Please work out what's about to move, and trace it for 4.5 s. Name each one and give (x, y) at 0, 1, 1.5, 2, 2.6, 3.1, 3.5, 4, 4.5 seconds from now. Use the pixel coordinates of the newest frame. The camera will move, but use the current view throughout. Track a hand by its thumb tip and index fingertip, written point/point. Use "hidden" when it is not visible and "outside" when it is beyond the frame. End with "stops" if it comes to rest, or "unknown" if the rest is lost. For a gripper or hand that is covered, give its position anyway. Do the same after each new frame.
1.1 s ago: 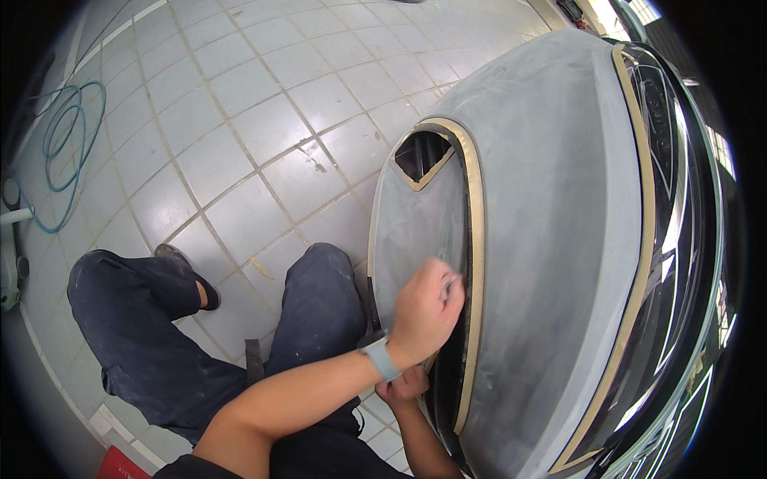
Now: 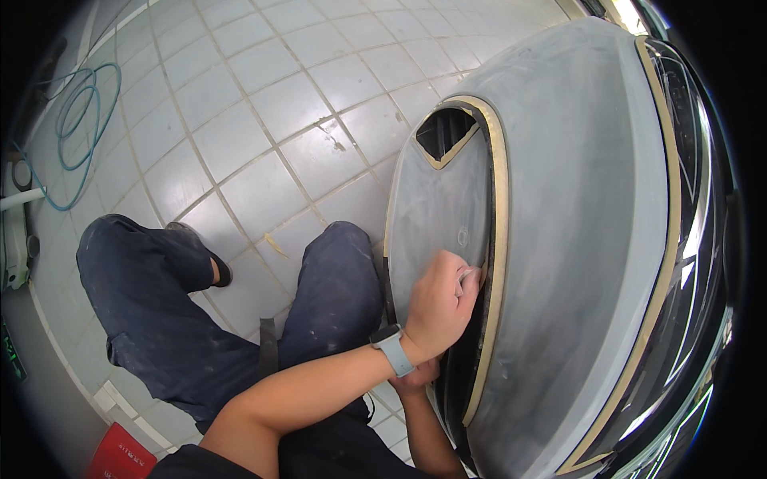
pink and white sanding pad: (469, 279) (395, 214) (382, 284) (370, 252) (381, 247) (477, 264) (470, 264) (457, 265) (452, 296)
left hand: (478, 253)/(467, 254) (400, 174)/(397, 190) (393, 249)/(396, 264) (376, 216)/(380, 231) (390, 216)/(392, 230) (489, 236)/(477, 240) (483, 234)/(467, 240) (468, 238)/(453, 241) (469, 267)/(452, 274)
right hand: (392, 353)/(401, 342) (412, 350)/(414, 342) (512, 280)/(566, 230) (534, 249)/(596, 179) (523, 296)/(591, 245) (379, 367)/(414, 355) (371, 382)/(408, 369) (364, 413)/(400, 398) (359, 424)/(390, 410)

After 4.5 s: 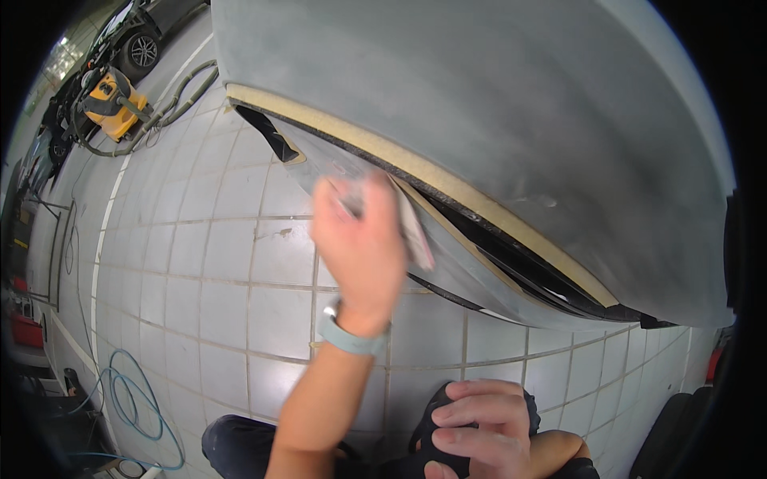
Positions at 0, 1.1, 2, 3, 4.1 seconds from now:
pink and white sanding pad: (407, 220) (387, 226) (457, 248) (366, 257) (325, 203)
left hand: (378, 179)/(376, 205) (352, 204)/(358, 217) (438, 217)/(426, 232) (358, 262)/(375, 241) (317, 195)/(323, 197)
right hand: (430, 463)/(433, 427) (452, 331)/(449, 305) (471, 354)/(465, 345) (360, 236)/(338, 204) (347, 79)/(287, 16)

